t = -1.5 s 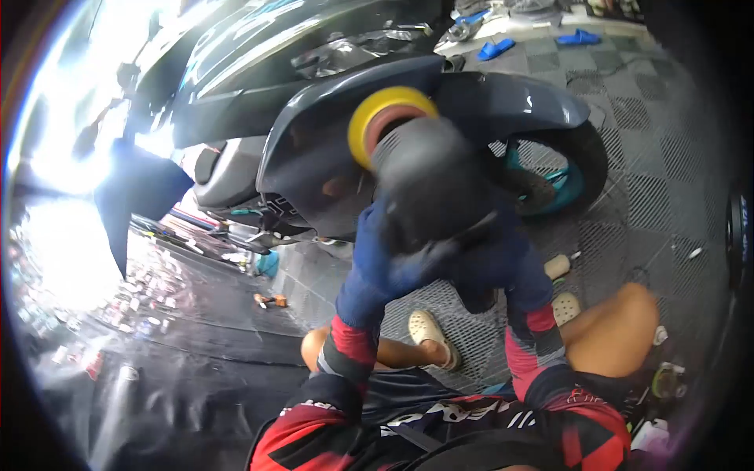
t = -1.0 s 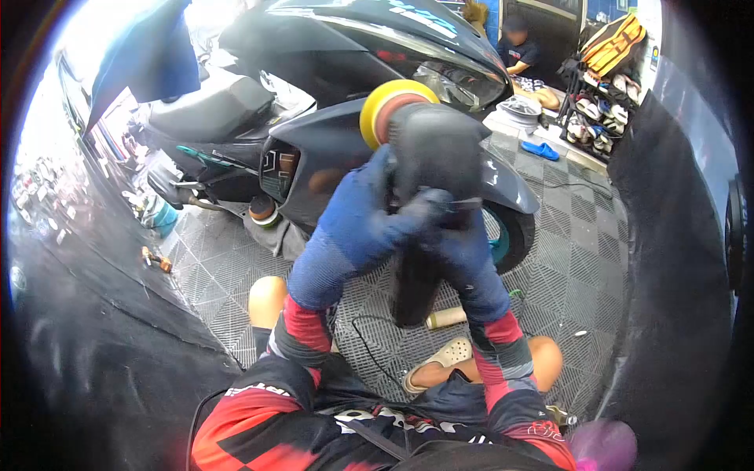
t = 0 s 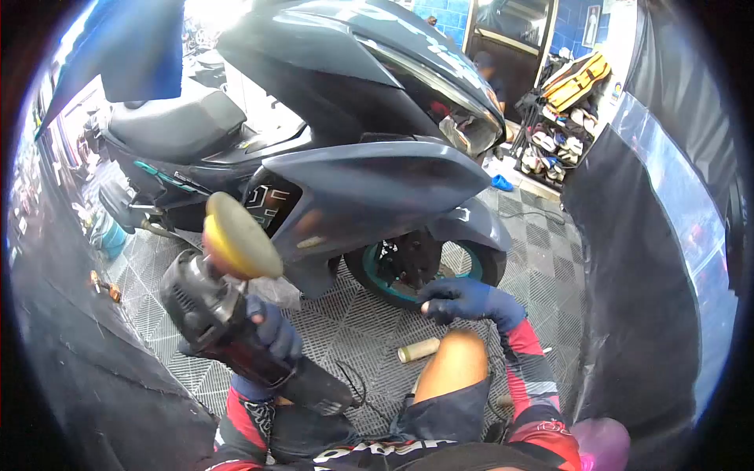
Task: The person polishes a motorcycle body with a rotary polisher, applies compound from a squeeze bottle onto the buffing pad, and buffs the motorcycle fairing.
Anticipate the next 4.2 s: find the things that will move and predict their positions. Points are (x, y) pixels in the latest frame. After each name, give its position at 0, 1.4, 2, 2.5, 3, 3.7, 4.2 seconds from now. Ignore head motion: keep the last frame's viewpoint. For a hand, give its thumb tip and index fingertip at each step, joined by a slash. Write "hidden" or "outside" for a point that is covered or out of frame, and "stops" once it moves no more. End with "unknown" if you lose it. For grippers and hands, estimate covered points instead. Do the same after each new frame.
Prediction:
black rotary polisher with yellow pad: (230, 318) (235, 337) (242, 340) (250, 334) (248, 331) (250, 335) (253, 330)
squeeze bottle of beige compound: (419, 350) (590, 273) (403, 205) (374, 179) (397, 146) (423, 216) (412, 137)
left hand: (221, 326)/(255, 315) (230, 334)/(230, 349) (253, 332)/(248, 356) (255, 329)/(254, 353) (260, 325)/(260, 352) (262, 331)/(256, 352) (246, 325)/(270, 351)
right hand: (428, 310)/(423, 304) (570, 296)/(560, 243) (320, 335)/(268, 270) (238, 281)/(263, 228) (295, 217)/(327, 138) (378, 286)/(299, 299) (301, 202)/(324, 150)

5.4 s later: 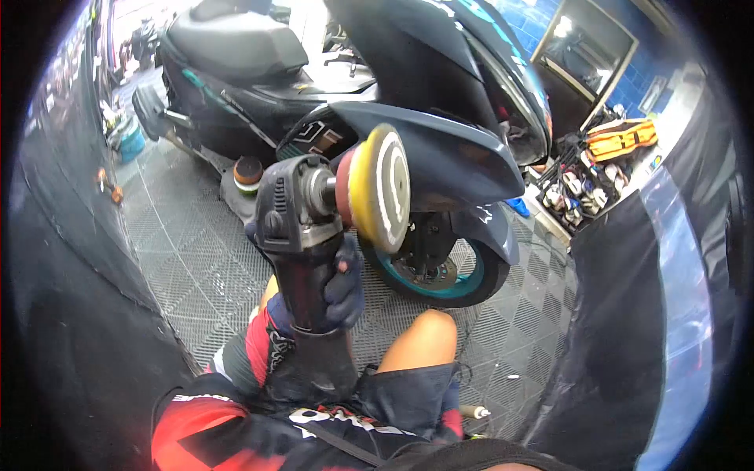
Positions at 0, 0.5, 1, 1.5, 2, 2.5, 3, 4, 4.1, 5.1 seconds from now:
black rotary polisher with yellow pad: (309, 230) (387, 212) (506, 272) (616, 228) hidden (571, 51) (566, 144) (479, 9) (463, 2) (561, 158)
left hand: (284, 236)/(342, 257) (443, 254)/(485, 194) (525, 309)/(541, 250) (683, 222)/(639, 196) unknown
right hand: (441, 364)/(451, 362) (410, 322)/(469, 267) (437, 329)/(451, 273) (599, 387)/(552, 331) unknown

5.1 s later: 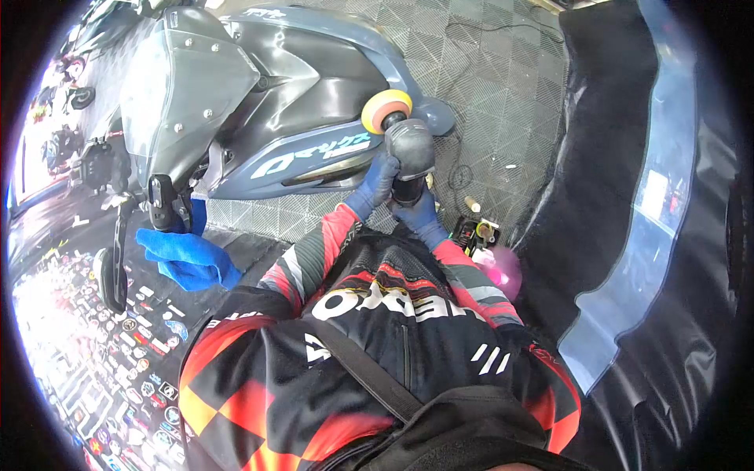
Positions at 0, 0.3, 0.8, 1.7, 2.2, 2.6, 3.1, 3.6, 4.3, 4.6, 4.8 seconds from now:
black rotary polisher with yellow pad: (408, 151) (378, 163) (294, 196) (356, 189) (428, 157) (367, 166) (268, 204) (294, 210) (427, 151) (451, 122) (445, 134)
left hand: (393, 156)/(406, 147) (353, 169)/(372, 148) (255, 209)/(291, 183) (314, 191)/(368, 182) (421, 154)/(436, 156) (346, 181)/(370, 166) (238, 218)/(272, 195) (244, 221)/(310, 204) (410, 143)/(437, 139) (445, 106)/(463, 115) (436, 121)/(445, 130)
right hand: (386, 201)/(405, 170) (355, 209)/(368, 182) (298, 242)/(308, 212) (361, 258)/(381, 220) (405, 221)/(410, 207) (336, 222)/(345, 202) (280, 257)/(291, 223) (315, 271)/(337, 229) (426, 216)/(427, 191) (442, 178)/(438, 168) (417, 188)/(416, 174)

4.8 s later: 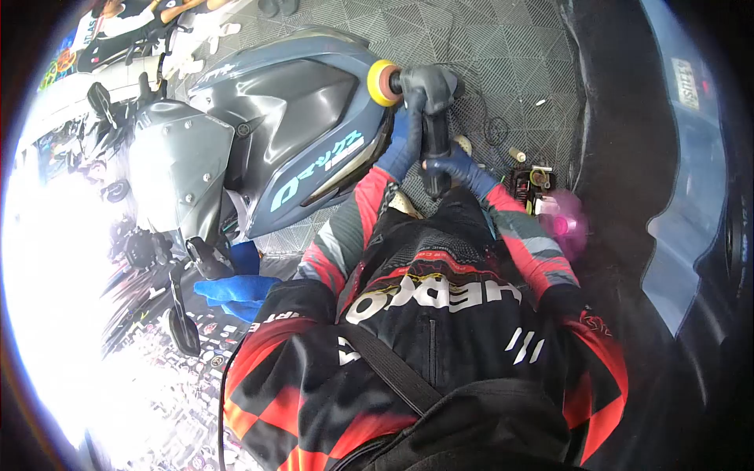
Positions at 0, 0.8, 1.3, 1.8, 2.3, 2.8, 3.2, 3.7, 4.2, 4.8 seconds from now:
black rotary polisher with yellow pad: (429, 97) (306, 218) (309, 218) (406, 138) (437, 69) (414, 148) (319, 216) (280, 251) (366, 174) (430, 94)
left hand: (409, 88)/(430, 92) (284, 235)/(308, 208) (273, 243)/(323, 208) (375, 142)/(406, 124) (416, 54)/(449, 62) (398, 148)/(417, 141) (290, 235)/(319, 209) (257, 268)/(277, 246) (332, 189)/(377, 161) (418, 84)/(434, 85)
right hand: (424, 161)/(422, 147) (327, 269)/(331, 238) (350, 272)/(360, 230) (430, 206)/(431, 173) (459, 123)/(454, 118) (405, 212)/(405, 191) (346, 271)/(350, 239) (323, 292)/(330, 249) (386, 240)/(396, 201) (439, 153)/(437, 146)

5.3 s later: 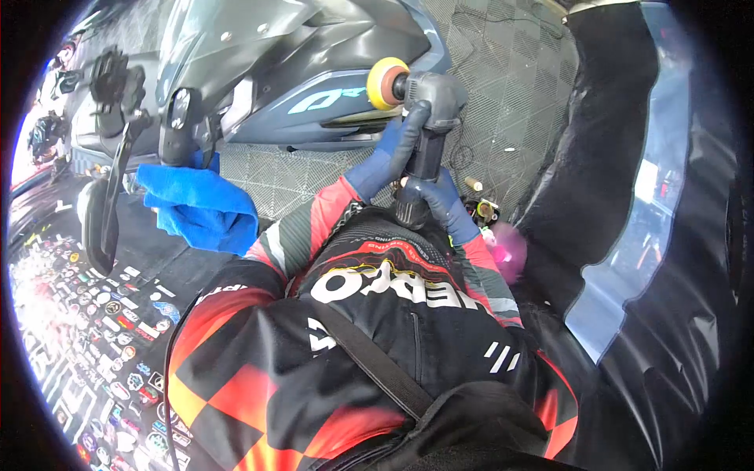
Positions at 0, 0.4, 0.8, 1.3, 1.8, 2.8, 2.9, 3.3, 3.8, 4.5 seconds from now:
black rotary polisher with yellow pad: (431, 106) (310, 142) (265, 171) (390, 123) (474, 96) (366, 137) (339, 146) (283, 168) (412, 125) (488, 79)
left hand: (422, 102)/(433, 112) (271, 150)/(326, 137) (220, 191)/(286, 155) (347, 125)/(403, 118) (468, 89)/(475, 95) (371, 186)/(374, 137) (345, 196)/(349, 146) (287, 211)/(314, 161) (425, 163)/(430, 134) (513, 92)/(502, 80)
right hand: (406, 178)/(405, 165) (314, 220)/(330, 186) (298, 235)/(327, 192) (391, 197)/(413, 163) (464, 153)/(461, 141) (346, 202)/(351, 175) (329, 211)/(335, 182) (312, 236)/(330, 197) (409, 197)/(418, 171) (488, 126)/(476, 119)

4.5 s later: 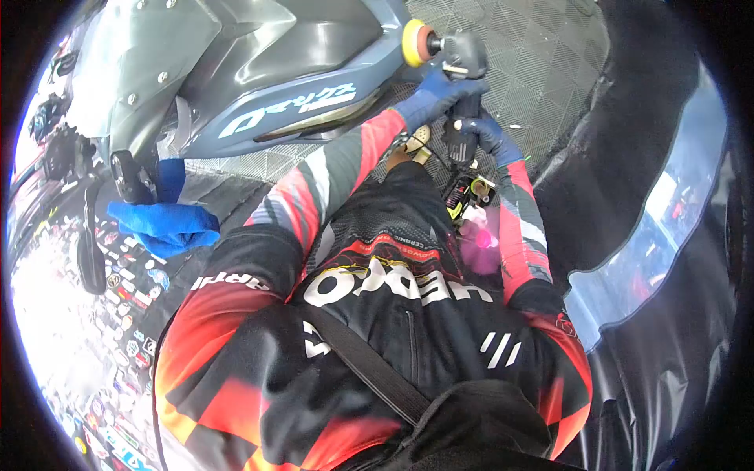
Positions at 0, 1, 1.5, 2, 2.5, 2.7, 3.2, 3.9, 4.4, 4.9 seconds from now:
black rotary polisher with yellow pad: (461, 65) (248, 181) (233, 186) (362, 140) (445, 98) (457, 85) (424, 110) (256, 179) (240, 194) (262, 186)
left hand: (487, 86)/(477, 68) (248, 236)/(261, 196) (232, 244)/(251, 202) (363, 191)/(380, 151) (463, 129)/(466, 110) (479, 105)/(476, 92) (436, 144)/(439, 125) (253, 233)/(266, 192) (246, 241)/(253, 206) (283, 232)/(280, 186)
right hand: (456, 122)/(449, 108) (254, 238)/(271, 208) (261, 247)/(283, 211) (359, 203)/(376, 170) (432, 153)/(431, 139) (445, 136)/(440, 125) (402, 157)/(399, 145) (262, 232)/(278, 204) (262, 247)/(276, 200) (296, 235)/(312, 187)

